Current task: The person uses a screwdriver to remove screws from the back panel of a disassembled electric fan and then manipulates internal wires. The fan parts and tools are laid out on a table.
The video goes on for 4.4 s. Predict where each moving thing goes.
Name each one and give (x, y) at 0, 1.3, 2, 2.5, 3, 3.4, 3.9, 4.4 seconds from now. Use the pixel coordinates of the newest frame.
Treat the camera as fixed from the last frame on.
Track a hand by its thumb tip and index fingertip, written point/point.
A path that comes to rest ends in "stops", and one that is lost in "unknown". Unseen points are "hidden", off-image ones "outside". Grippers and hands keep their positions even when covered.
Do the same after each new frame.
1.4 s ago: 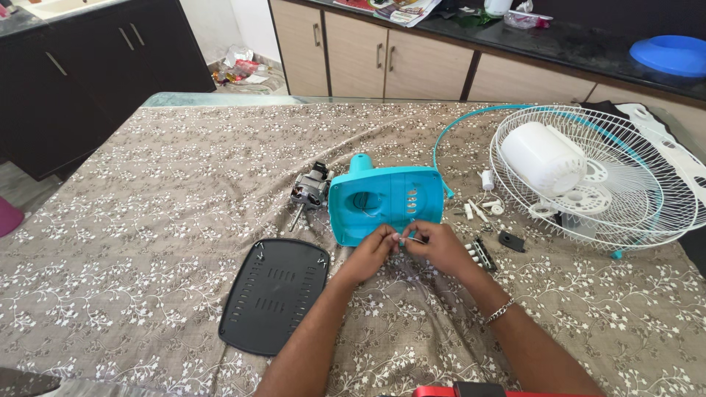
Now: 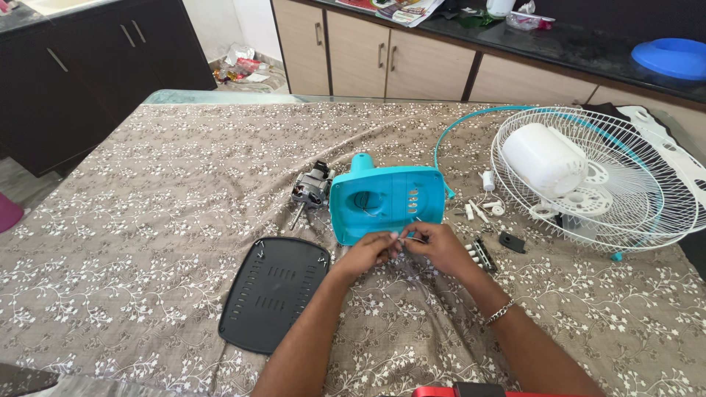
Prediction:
left hand: (392, 232)/(397, 248) (395, 244)/(395, 241) (396, 238)/(399, 250) (392, 233)/(396, 235) (397, 237)/(398, 244) (390, 233)/(394, 234) (395, 236)/(401, 246) (391, 235)/(393, 232)

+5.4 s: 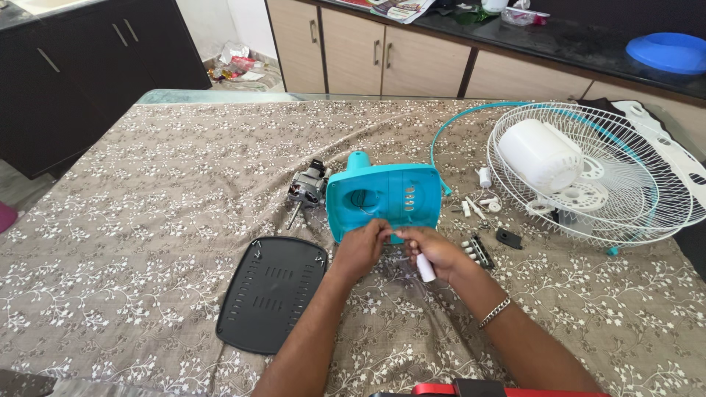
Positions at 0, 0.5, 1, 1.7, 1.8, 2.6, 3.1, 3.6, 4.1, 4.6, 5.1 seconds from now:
white cylindrical capacitor with wires: (425, 268) (427, 266) (429, 264) (437, 264) (436, 267) (445, 266) (453, 266) stops
green-handled screwdriver: hidden hidden hidden hidden hidden hidden hidden (442, 249) (442, 249) (447, 236) (418, 218)
left hand: (388, 230)/(386, 227) (390, 231)/(390, 240) (381, 223)/(386, 228) (395, 238)/(394, 239) (394, 241)/(392, 236) (361, 217)/(353, 203) (354, 210)/(355, 212) (360, 207)/(356, 205) (367, 208)/(363, 201) (360, 209)/(354, 198) (361, 206)/(354, 199)
right hand: (400, 233)/(396, 237) (400, 244)/(400, 237) (401, 235)/(399, 236) (406, 234)/(403, 236) (406, 235)/(403, 238) (400, 260)/(407, 241) (384, 226)/(385, 216) (436, 218)/(444, 217) (446, 247)/(448, 242) (445, 236)/(450, 232) (425, 212)/(419, 208)

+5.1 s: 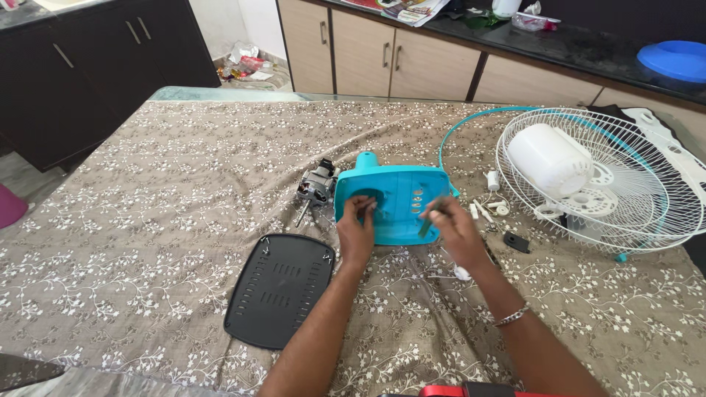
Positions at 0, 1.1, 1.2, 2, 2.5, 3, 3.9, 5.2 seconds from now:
green-handled screwdriver: (428, 219) (385, 224) (386, 223) (392, 224) stops
left hand: (370, 206)/(364, 198) (373, 209)/(360, 203) (374, 210)/(363, 204) (380, 211)/(363, 198) (379, 211)/(369, 200) (380, 212)/(369, 201) (381, 213)/(366, 202) (382, 213)/(386, 204)
right hand: (435, 213)/(428, 210) (385, 226)/(382, 225) (386, 225)/(382, 224) (394, 226)/(388, 228) stops

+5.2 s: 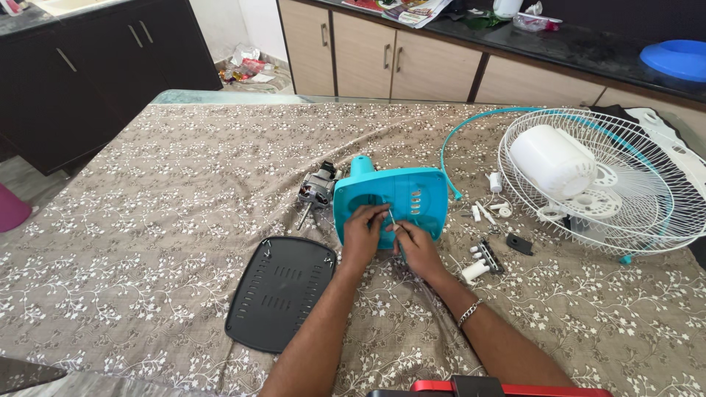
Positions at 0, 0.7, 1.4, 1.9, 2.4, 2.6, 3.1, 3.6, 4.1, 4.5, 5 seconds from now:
green-handled screwdriver: (395, 228) (402, 227) (393, 230) (401, 226) (390, 230) (390, 230) (390, 229) (391, 230) (426, 212) (464, 213) (450, 234)
left hand: (383, 215)/(387, 205) (382, 216)/(389, 206) (381, 214)/(383, 206) (379, 215)/(381, 206) (375, 213)/(371, 201) (377, 214)/(370, 201) stops
right hand: (397, 227)/(387, 230) (405, 221)/(394, 228) (394, 228)/(385, 233) (402, 221)/(392, 227) (391, 230)/(382, 234) (390, 232)/(381, 234) (392, 229)/(381, 231) (392, 228)/(382, 231) (428, 203)/(418, 204) (459, 197)/(459, 200) (454, 203)/(463, 203)

